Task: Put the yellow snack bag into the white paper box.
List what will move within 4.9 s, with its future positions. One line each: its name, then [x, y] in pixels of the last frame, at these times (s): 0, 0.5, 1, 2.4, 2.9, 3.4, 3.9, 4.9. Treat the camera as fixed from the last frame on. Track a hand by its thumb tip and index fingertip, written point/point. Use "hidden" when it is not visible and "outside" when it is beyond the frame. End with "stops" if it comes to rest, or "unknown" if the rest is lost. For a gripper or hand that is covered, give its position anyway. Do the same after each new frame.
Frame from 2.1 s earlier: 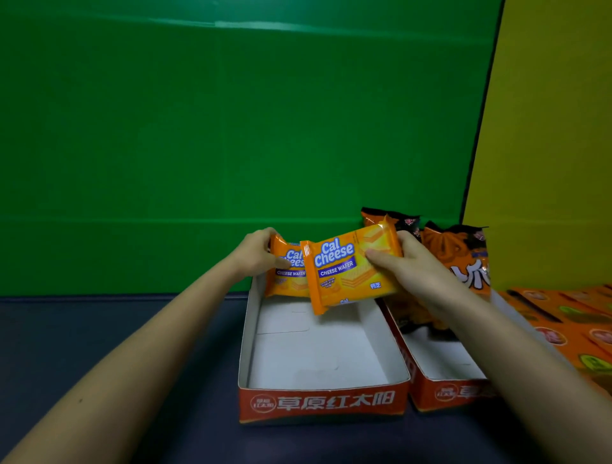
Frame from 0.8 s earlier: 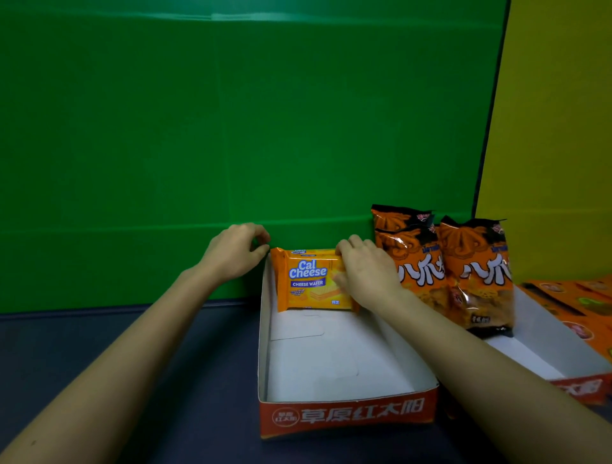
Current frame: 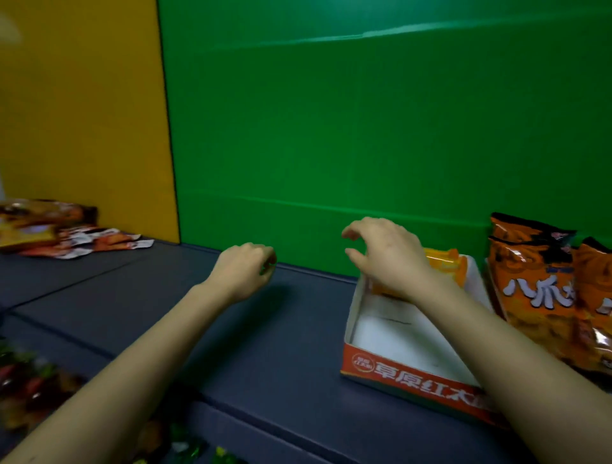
yellow Cal Cheese wafer pack: [27, 235] [27, 235] [27, 235] [15, 232] [2, 226] outside outside outside
yellow Cal Cheese wafer pack: hidden outside outside outside outside outside outside [114, 294]
left hand: [274, 258]/[273, 255] [48, 298]/[50, 296] outside outside outside outside outside [117, 270]/[108, 269]
right hand: [345, 243]/[340, 226] [112, 283]/[116, 268] outside [1, 227]/[35, 235] [5, 208]/[10, 214] outside/[5, 212] outside outside

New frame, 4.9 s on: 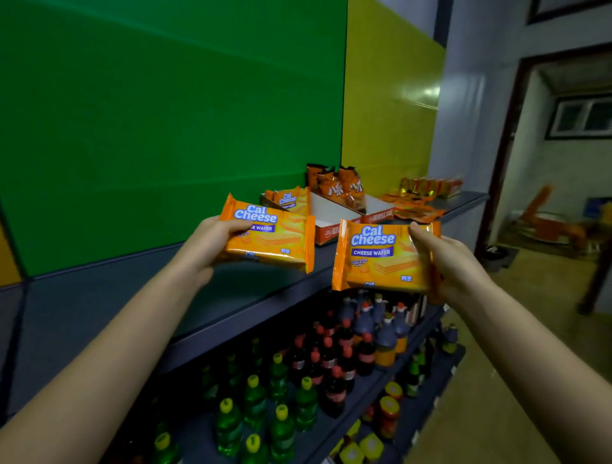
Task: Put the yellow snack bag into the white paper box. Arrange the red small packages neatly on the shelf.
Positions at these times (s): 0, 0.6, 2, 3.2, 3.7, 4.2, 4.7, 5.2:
yellow Cal Cheese wafer pack: [385, 256] [395, 205] [342, 187] [313, 205] [317, 205] [316, 201] [324, 194] hidden
yellow Cal Cheese wafer pack: [268, 234] [313, 200] [301, 199] [304, 190] [304, 190] [304, 190] hidden hidden
left hand: [253, 224]/[253, 222] [302, 195]/[303, 193] [293, 203]/[278, 189] [263, 203]/[254, 204] [285, 200]/[282, 201] [269, 208]/[263, 209] [232, 234]/[222, 236] outside
right hand: [405, 221]/[403, 233] [406, 184]/[403, 190] [335, 174]/[335, 177] [309, 205]/[298, 191] [316, 219]/[301, 191] [310, 213]/[302, 188] [280, 202]/[268, 195] [121, 304]/[98, 301]

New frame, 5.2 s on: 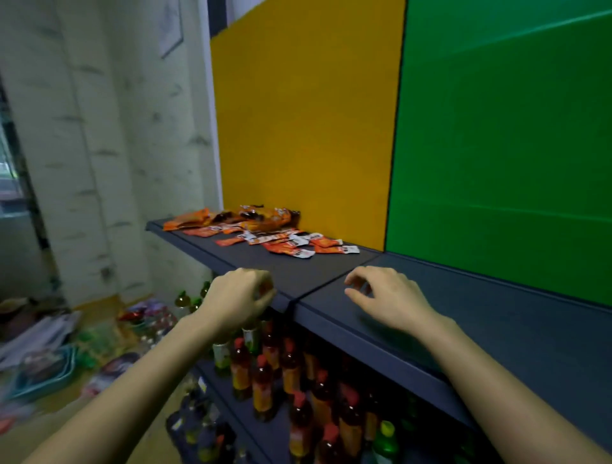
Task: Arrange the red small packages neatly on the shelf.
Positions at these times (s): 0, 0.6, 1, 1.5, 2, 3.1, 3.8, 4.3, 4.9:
small red and white snack packet: [294, 252] [294, 252] [294, 252] [294, 252] [294, 253] [321, 258] [330, 253] [345, 253] [347, 251]
small red and white snack packet: hidden [286, 246] [286, 246] [286, 246] [286, 246] [287, 249] [286, 250] [282, 244] [301, 236]
small red and white snack packet: hidden hidden [279, 238] [279, 238] [279, 238] [289, 249] [285, 255] [292, 244] [307, 225]
left hand: [276, 283]/[271, 282] [229, 260]/[227, 261] [256, 237]/[255, 240] [280, 236]/[281, 235] [280, 237]/[283, 234] [281, 251]/[288, 236] [283, 251]/[291, 241] [278, 245]/[296, 244] [305, 230]/[308, 228]
right hand: [341, 282]/[341, 273] [291, 259]/[295, 261] [290, 246]/[302, 256] [285, 239]/[300, 256] [286, 240]/[300, 256] [319, 248]/[323, 248] [330, 244]/[330, 241] [345, 245]/[343, 241] [346, 243]/[346, 239]

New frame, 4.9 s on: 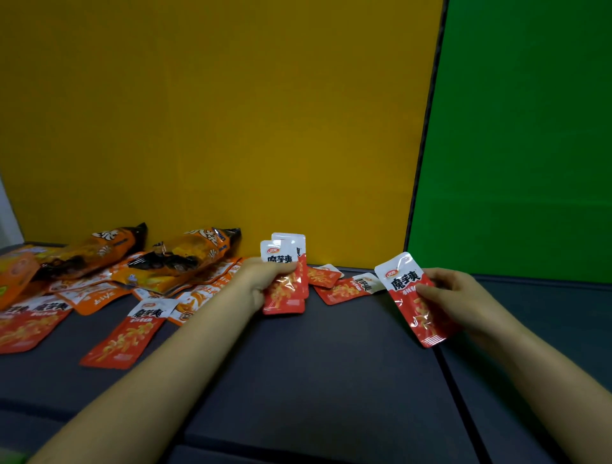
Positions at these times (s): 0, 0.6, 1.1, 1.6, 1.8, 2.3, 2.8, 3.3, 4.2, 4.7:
small red and white snack packet: [416, 299] [416, 296] [423, 297] [433, 296] [447, 293] [584, 313] [570, 306] [568, 303] [573, 300] [576, 299]
small red and white snack packet: [320, 276] [320, 276] [349, 291] [363, 279] [370, 275] [468, 283] [523, 303] [535, 309] [531, 297] [546, 300]
small red and white snack packet: [282, 278] [301, 274] [327, 287] [331, 277] [335, 273] [417, 276] [476, 296] [490, 301] [480, 283] [500, 292]
small red and white snack packet: [297, 258] [313, 248] [334, 257] [337, 232] [338, 225] [431, 221] [490, 250] [502, 257] [480, 247] [487, 259]
left hand: [300, 271]/[298, 263] [313, 266]/[310, 260] [340, 279]/[324, 268] [346, 273]/[342, 264] [352, 268]/[352, 258] [444, 268]/[443, 258] [505, 291]/[499, 284] [521, 293]/[512, 283] [502, 272]/[497, 268] [529, 279]/[511, 272]
right hand: [414, 286]/[405, 277] [416, 285]/[406, 275] [424, 282]/[416, 273] [436, 285]/[427, 276] [448, 282]/[439, 273] [580, 300]/[582, 301] [567, 290]/[569, 283] [577, 289]/[580, 288] [552, 288]/[549, 292] [548, 279]/[547, 304]

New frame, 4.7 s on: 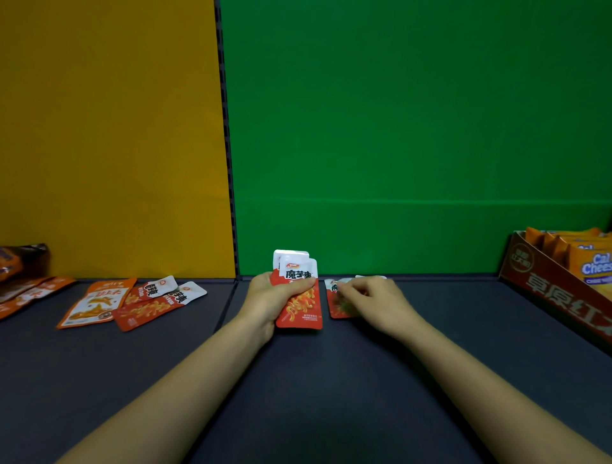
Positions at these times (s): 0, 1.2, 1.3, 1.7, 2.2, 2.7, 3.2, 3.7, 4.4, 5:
small red and white snack packet: [299, 295] [311, 303] [312, 295] stops
small red and white snack packet: [283, 263] [278, 281] [290, 284] [312, 351] [310, 363] stops
small red and white snack packet: [149, 290] [149, 290] [149, 290] [149, 290] [149, 290] [149, 290] [149, 290] [146, 281] [107, 243] [330, 333]
small red and white snack packet: [159, 306] [159, 306] [159, 306] [159, 306] [159, 306] [159, 306] [159, 306] [165, 292] [182, 264] [412, 324]
left hand: [316, 281]/[308, 274] [269, 271]/[269, 284] [281, 278]/[280, 291] [307, 337]/[299, 361] [291, 322]/[269, 336] [104, 310]/[102, 318] [138, 292]/[144, 284] [149, 291]/[149, 261] [121, 219]/[114, 218] [324, 309]/[316, 304]
right hand: [337, 279]/[339, 303] [325, 283]/[339, 287] [331, 277]/[345, 288] [368, 303]/[386, 317] [344, 299]/[352, 304] [213, 315]/[218, 319] [142, 294]/[180, 306] [150, 299]/[199, 284] [194, 260]/[202, 264] [412, 323]/[424, 326]

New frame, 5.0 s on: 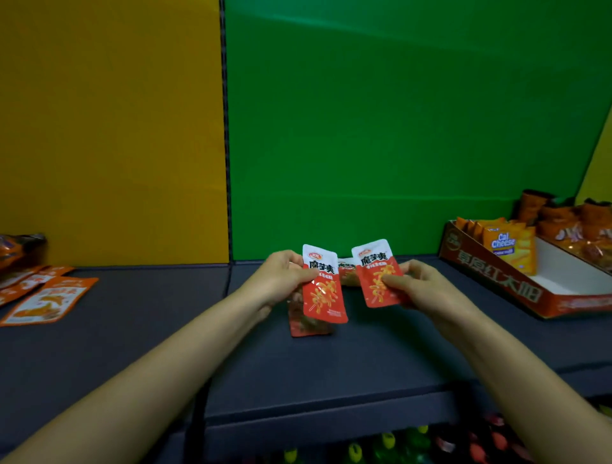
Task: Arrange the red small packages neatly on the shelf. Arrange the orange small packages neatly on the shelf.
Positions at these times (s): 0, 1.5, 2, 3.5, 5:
small red and white snack packet: [323, 284] [352, 306] [352, 300] hidden hidden
small red and white snack packet: [380, 274] [378, 304] [380, 309] hidden hidden
small orange and white snack packet: [50, 300] [50, 300] [50, 300] [55, 299] [58, 277]
left hand: [317, 270]/[310, 267] [335, 275]/[318, 272] [192, 295]/[187, 295] outside outside
right hand: [379, 276]/[387, 276] [381, 290]/[388, 285] [275, 290]/[267, 289] [19, 302]/[100, 276] [23, 287]/[63, 278]

